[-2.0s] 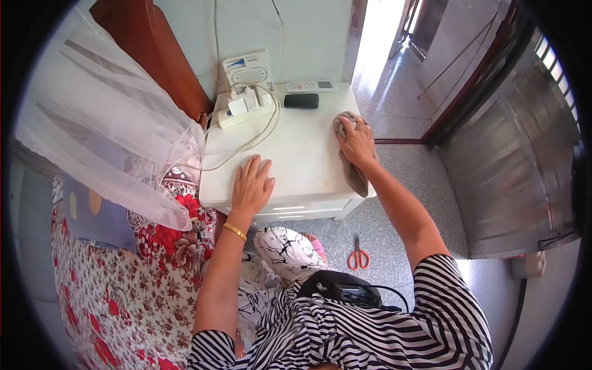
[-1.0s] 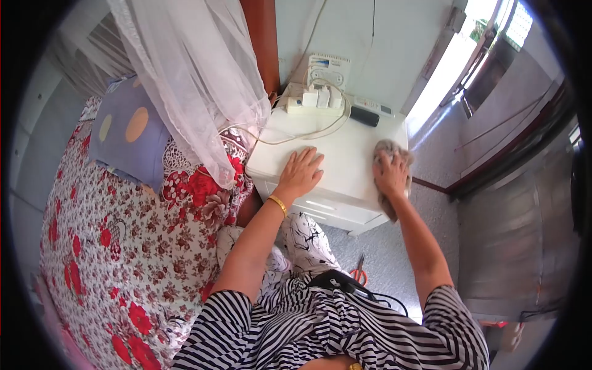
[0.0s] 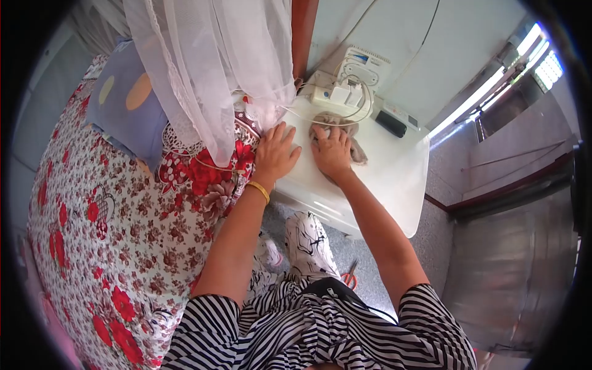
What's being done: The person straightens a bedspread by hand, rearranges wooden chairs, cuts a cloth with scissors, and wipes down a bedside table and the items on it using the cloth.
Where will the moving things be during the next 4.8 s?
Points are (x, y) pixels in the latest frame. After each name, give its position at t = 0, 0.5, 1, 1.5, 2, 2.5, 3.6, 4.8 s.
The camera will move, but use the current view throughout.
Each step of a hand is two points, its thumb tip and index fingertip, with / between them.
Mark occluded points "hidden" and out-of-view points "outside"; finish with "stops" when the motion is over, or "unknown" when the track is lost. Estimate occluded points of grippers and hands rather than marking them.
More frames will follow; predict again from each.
gray-brown cloth: (336, 137) (386, 205) (359, 179) (339, 144) (297, 147) (350, 193) (349, 150) (289, 152)
left hand: (298, 150)/(293, 129) (280, 179)/(281, 157) (272, 190)/(275, 163) (275, 197)/(275, 164) (277, 197)/(275, 166) (272, 192)/(272, 163) (260, 185)/(266, 158) (253, 174)/(254, 144)
right hand: (316, 146)/(319, 126) (376, 220)/(374, 199) (344, 192)/(340, 172) (320, 137)/(320, 118) (281, 144)/(277, 124) (348, 207)/(336, 198) (327, 132)/(334, 120) (262, 153)/(263, 135)

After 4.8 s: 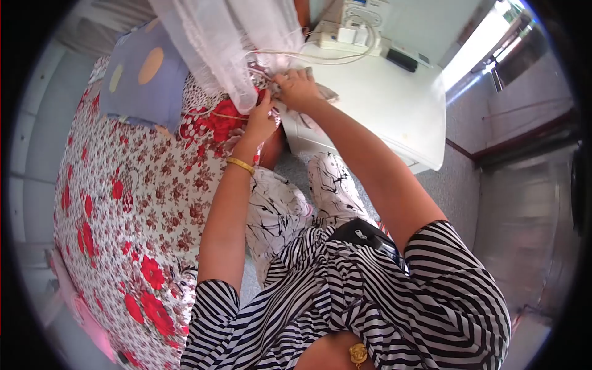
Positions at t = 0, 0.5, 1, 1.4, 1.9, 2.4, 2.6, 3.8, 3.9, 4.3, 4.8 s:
gray-brown cloth: (303, 91) (397, 124) (433, 147) (438, 121) (438, 88) (439, 88) (440, 101) (435, 156) (436, 145) (438, 122) (436, 92)
left hand: (271, 116)/(268, 87) (298, 115)/(307, 102) (342, 101)/(345, 87) (343, 101)/(346, 83) stops
right hand: (277, 95)/(276, 79) (377, 117)/(379, 102) (429, 146)/(440, 131) (436, 105)/(445, 98) (440, 73)/(451, 74) (440, 73)/(453, 78) (441, 82)/(453, 87) (430, 154)/(441, 135) (429, 143)/(439, 126) (430, 108)/(437, 95) (428, 81)/(435, 73)

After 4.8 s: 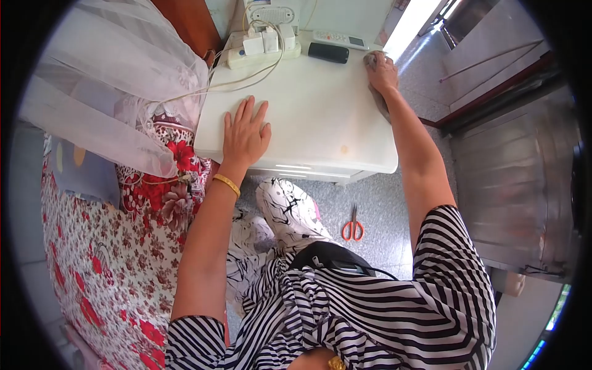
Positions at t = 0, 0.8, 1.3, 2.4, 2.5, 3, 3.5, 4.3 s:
gray-brown cloth: (378, 77) (372, 164) (320, 142) (325, 85) (326, 86) (345, 130) (329, 86) (315, 119)
left hand: (266, 126)/(264, 103) (255, 138)/(251, 115) unknown
right hand: (367, 66)/(373, 54) (366, 174)/(353, 160) (310, 141)/(291, 128) (307, 68)/(307, 56) (308, 72)/(309, 59) (330, 133)/(326, 109) (310, 74)/(312, 56) (293, 112)/(287, 89)

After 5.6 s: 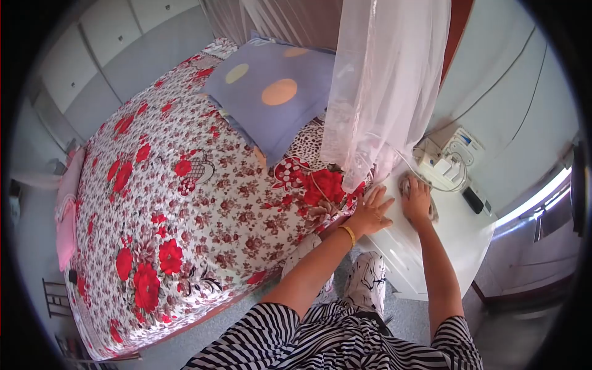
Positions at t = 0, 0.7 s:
gray-brown cloth: (416, 196) (400, 195)
right hand: (406, 194)/(411, 176) (398, 184)/(399, 166)

